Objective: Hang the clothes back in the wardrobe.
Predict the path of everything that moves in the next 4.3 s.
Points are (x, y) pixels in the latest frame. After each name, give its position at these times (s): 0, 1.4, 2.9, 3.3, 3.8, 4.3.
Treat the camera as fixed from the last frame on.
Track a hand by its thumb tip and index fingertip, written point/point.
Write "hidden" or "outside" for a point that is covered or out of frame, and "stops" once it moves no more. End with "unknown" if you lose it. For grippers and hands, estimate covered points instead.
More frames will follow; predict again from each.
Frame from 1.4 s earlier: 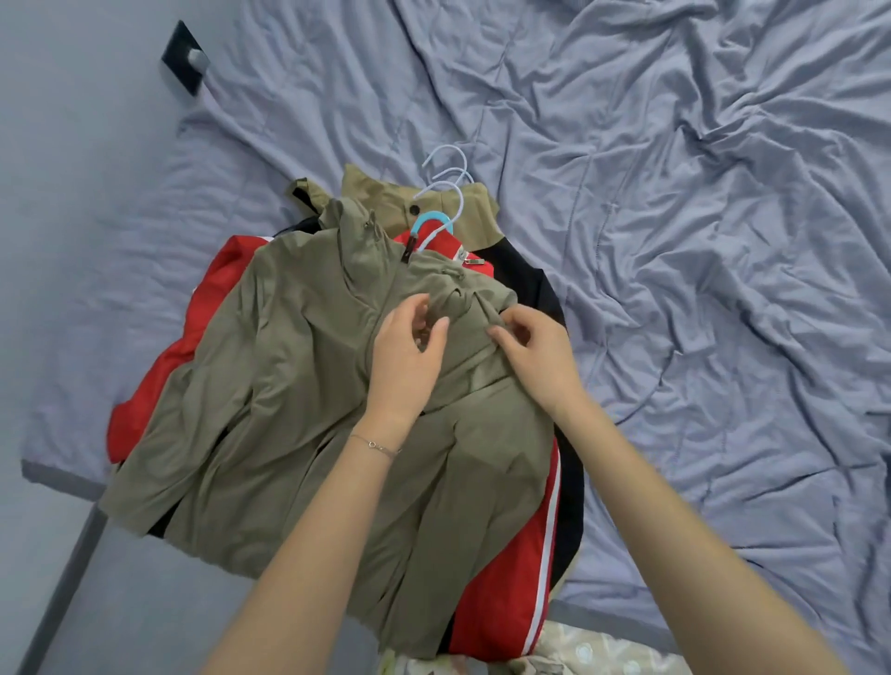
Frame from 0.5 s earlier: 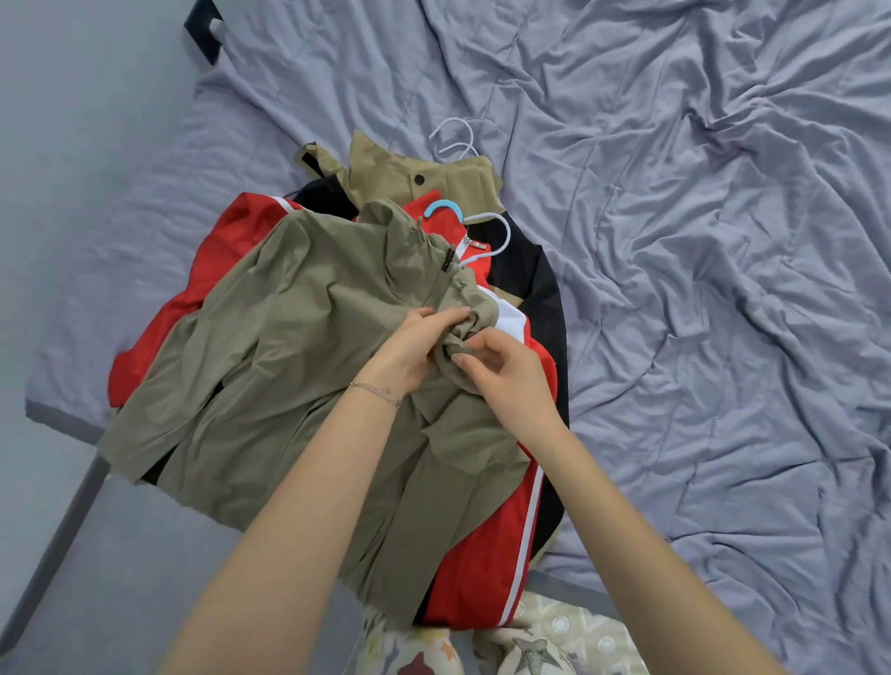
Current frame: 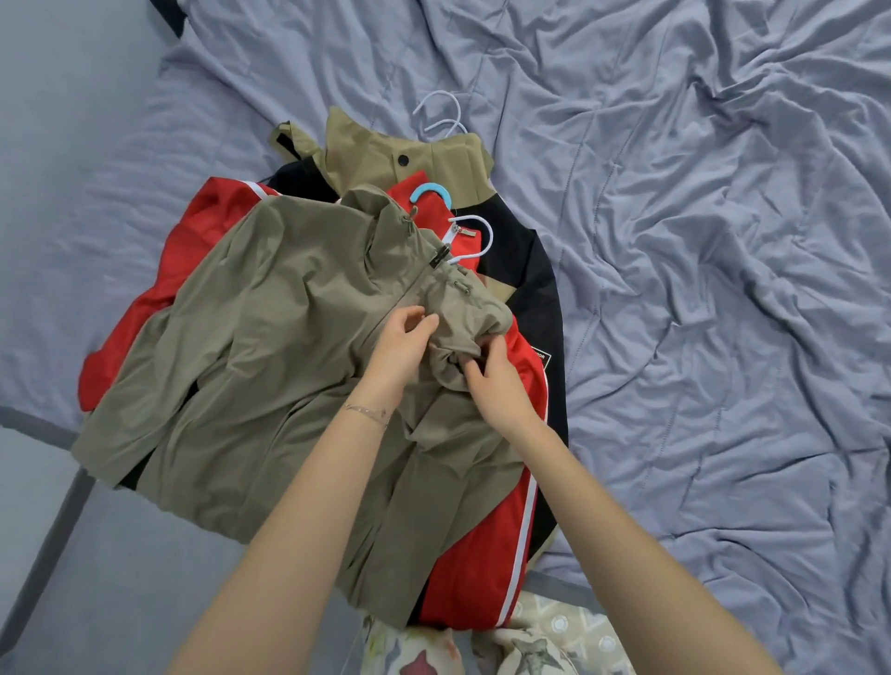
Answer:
olive green jacket on white hanger: (313, 383) (247, 463) hidden hidden hidden hidden
red and white jacket on blue hanger: (484, 543) (468, 449) hidden hidden hidden hidden
left hand: (436, 314)/(426, 308) (278, 373)/(272, 365) unknown
right hand: (465, 355)/(473, 337) (442, 324)/(473, 351) unknown

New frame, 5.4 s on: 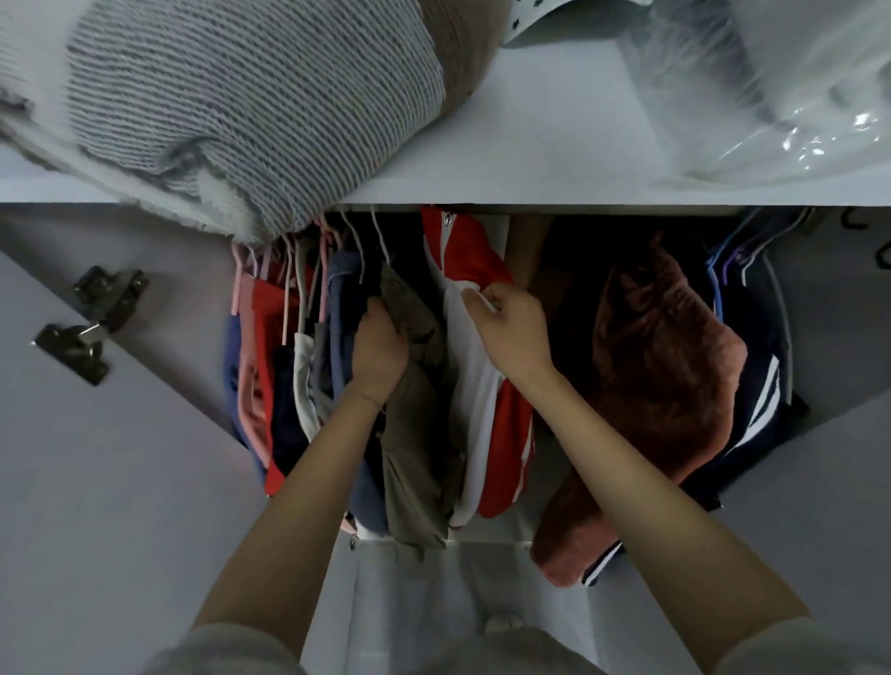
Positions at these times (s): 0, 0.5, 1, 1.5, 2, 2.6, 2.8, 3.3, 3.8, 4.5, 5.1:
olive green jacket on white hanger: (415, 418) (410, 431) (430, 541) stops
red and white jacket on blue hanger: (484, 383) (448, 395) (479, 512) stops
left hand: (404, 313)/(393, 314) (385, 366)/(383, 346) (433, 455)/(435, 418) outside unknown
right hand: (469, 294)/(490, 326) (418, 332)/(421, 334) (522, 484)/(534, 452) outside unknown

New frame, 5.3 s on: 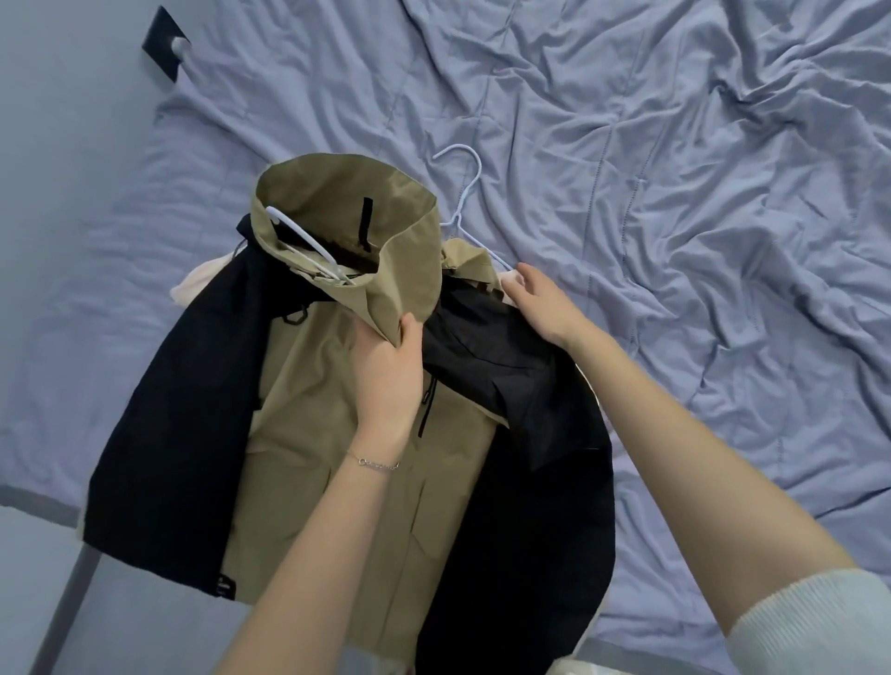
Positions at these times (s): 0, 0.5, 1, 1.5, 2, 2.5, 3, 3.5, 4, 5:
khaki and black jacket on hanger: (362, 425) (364, 461) outside outside hidden hidden hidden hidden hidden hidden
pale pink garment on white hanger: (507, 283) (569, 392) (525, 622) outside outside hidden hidden hidden hidden hidden
left hand: (403, 314)/(401, 309) (336, 376)/(331, 357) unknown
right hand: (502, 279)/(510, 286) (479, 293)/(504, 323) outside unknown

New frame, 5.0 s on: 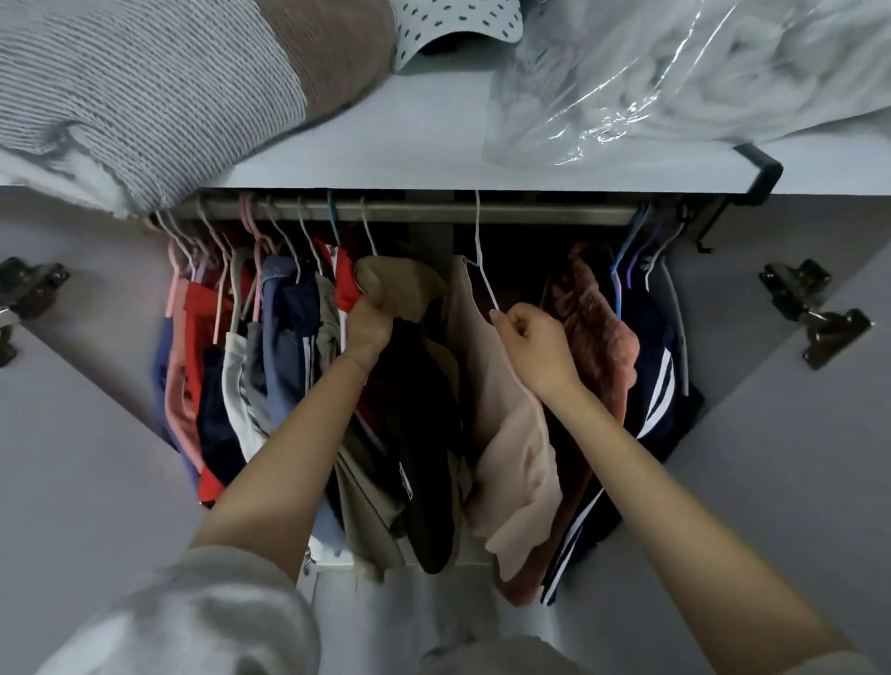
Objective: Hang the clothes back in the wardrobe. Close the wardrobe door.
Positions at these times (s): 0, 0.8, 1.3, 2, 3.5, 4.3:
khaki and black jacket on hanger: (415, 411) (380, 438) stops
pale pink garment on white hanger: (504, 431) (434, 440) (406, 455) outside stops
plain white wardrobe door: (77, 487) (77, 487) (77, 487) (77, 487) outside (165, 308)
left hand: (385, 305)/(387, 297) (364, 358)/(361, 327) (335, 410)/(327, 375) (222, 616)/(213, 543) unknown
right hand: (493, 310)/(509, 344) (411, 322)/(414, 344) (402, 365)/(409, 365) (370, 584)/(393, 505) outside (431, 669)/(458, 567)

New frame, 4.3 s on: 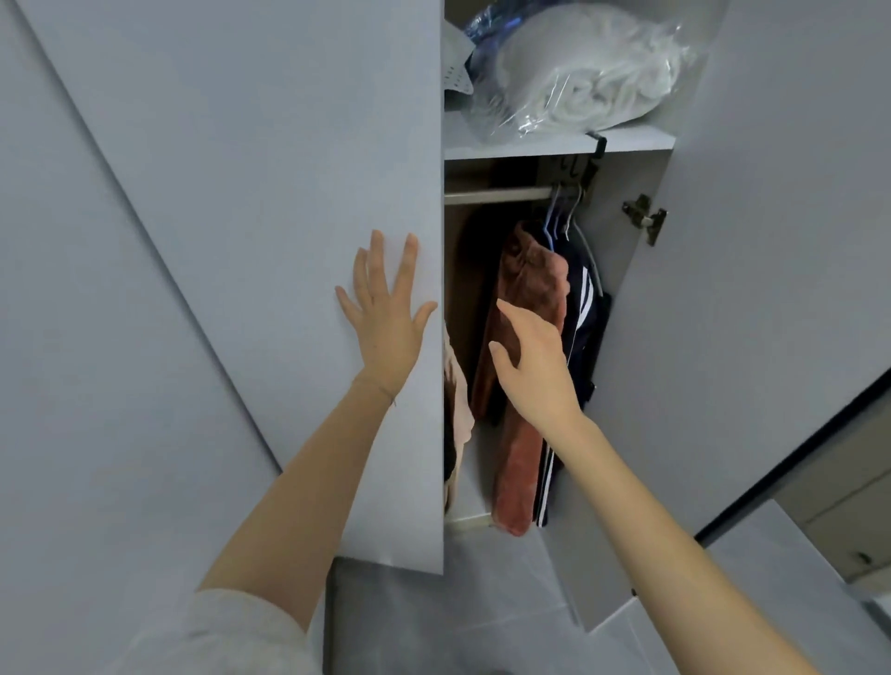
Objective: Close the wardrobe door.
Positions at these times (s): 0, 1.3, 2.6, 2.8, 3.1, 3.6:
white wardrobe door with black handle: (752, 292) (752, 292) (733, 323) (664, 297) (605, 230) (570, 214)
left hand: (433, 298)/(403, 242) (490, 357)/(474, 315) (702, 429)/(678, 381) (605, 427)/(570, 383) (467, 391)/(436, 353) (404, 325)/(390, 292)
right hand: (498, 343)/(502, 301) (562, 384)/(566, 343) (829, 383)/(815, 349) (695, 368)/(675, 348) (534, 318)/(531, 332) (454, 263)/(456, 274)

